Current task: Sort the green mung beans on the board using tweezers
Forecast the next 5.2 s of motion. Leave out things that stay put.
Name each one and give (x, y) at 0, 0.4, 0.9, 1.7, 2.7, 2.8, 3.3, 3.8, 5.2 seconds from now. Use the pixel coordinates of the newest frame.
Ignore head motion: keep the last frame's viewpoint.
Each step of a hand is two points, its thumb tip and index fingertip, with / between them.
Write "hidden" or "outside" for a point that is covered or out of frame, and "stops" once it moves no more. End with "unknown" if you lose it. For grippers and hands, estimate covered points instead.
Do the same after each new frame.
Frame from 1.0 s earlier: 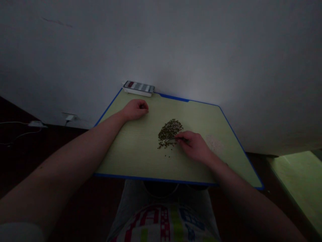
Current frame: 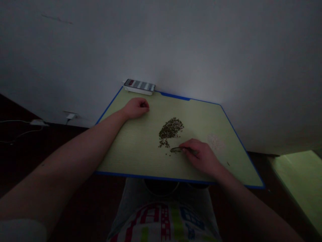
right hand: (185, 149)/(178, 148) (182, 156)/(173, 152) (183, 153)/(174, 150) (180, 158)/(170, 153) (183, 158)/(174, 153) (182, 158)/(173, 153) (178, 158)/(170, 150) (180, 150)/(171, 146) (180, 153)/(171, 146)

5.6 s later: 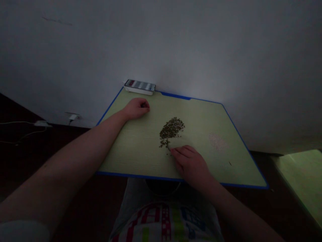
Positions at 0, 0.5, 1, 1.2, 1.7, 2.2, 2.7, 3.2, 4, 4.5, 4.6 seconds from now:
clear plastic scraper: (170, 151) (176, 146) (174, 141) (173, 142) (174, 147) (172, 142) (174, 150) (171, 150) (171, 146) (169, 147) (169, 148)
right hand: (176, 157)/(168, 150) (181, 154)/(174, 146) (180, 148)/(173, 143) (179, 148)/(171, 144) (182, 155)/(174, 149) (180, 146)/(172, 143) (183, 152)/(174, 150) (180, 152)/(171, 151) (178, 150)/(170, 147) stops

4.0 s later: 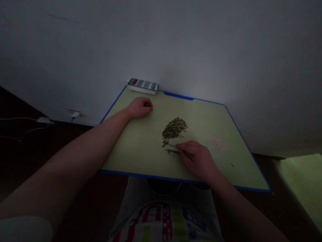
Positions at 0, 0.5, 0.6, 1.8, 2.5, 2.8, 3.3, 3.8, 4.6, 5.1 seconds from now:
clear plastic scraper: (174, 146) (172, 147) (172, 148) (170, 146) (166, 145) (162, 148) (176, 150) (184, 149) (146, 152) (154, 163)
small batch of green mung beans: (170, 149) (169, 149) (169, 149) (168, 149) (166, 150) (163, 151) (170, 158) (169, 161) (169, 161) (167, 165)
right hand: (181, 150)/(173, 147) (180, 149)/(172, 147) (180, 151)/(172, 149) (175, 149)/(168, 146) (173, 149)/(165, 146) (169, 149)/(162, 148) (184, 152)/(178, 150) (190, 152)/(188, 145) (149, 148)/(142, 145) (155, 158)/(149, 159)

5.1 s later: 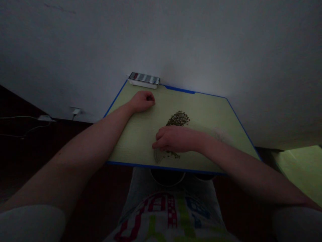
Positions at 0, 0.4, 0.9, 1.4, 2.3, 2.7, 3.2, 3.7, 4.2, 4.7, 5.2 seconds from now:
clear plastic scraper: (158, 154) (171, 151) (176, 158) (177, 161) (169, 159) (172, 162) (176, 161) (176, 133) (171, 138) (164, 143) (151, 149)
small batch of green mung beans: (172, 155) (176, 158) (176, 167) hidden hidden hidden hidden hidden hidden hidden hidden
right hand: (160, 149)/(154, 150) (174, 149)/(169, 146) (182, 159)/(176, 153) (184, 161)/(179, 154) (176, 158)/(167, 151) (180, 164)/(172, 160) (186, 163)/(176, 159) (182, 143)/(175, 136) (177, 145)/(168, 137) (175, 149)/(165, 145) (161, 152)/(155, 152)

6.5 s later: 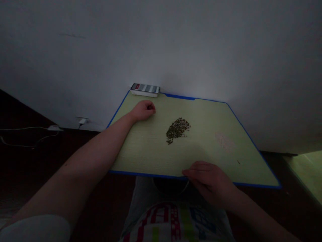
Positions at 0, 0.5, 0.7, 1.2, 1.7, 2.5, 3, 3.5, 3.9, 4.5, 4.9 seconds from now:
clear plastic scraper: (182, 175) (180, 149) (177, 144) (167, 144) (171, 147) (174, 169) (169, 166) (150, 142) (162, 146) (168, 150) (179, 151)
right hand: (192, 177)/(180, 175) (190, 156)/(182, 150) (186, 150)/(179, 144) (177, 146)/(170, 143) (181, 147)/(175, 146) (184, 165)/(178, 166) (180, 173)/(170, 163) (148, 153)/(146, 150) (159, 159)/(156, 156) (169, 165)/(164, 156) (187, 168)/(177, 156)

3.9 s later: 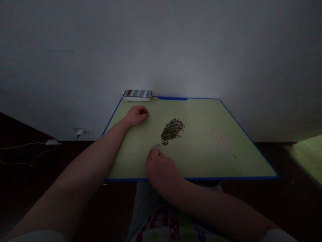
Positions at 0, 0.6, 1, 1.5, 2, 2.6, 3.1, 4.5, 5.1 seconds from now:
clear plastic scraper: (157, 149) (164, 152) (175, 152) (163, 151) (175, 151) (170, 150) (167, 147) (202, 134) (184, 137)
right hand: (155, 162)/(152, 160) (165, 167)/(160, 159) (184, 168)/(173, 157) (168, 166)/(160, 156) (183, 164)/(174, 154) (180, 162)/(169, 152) (176, 159)/(167, 149) (204, 140)/(200, 134) (189, 147)/(183, 138)

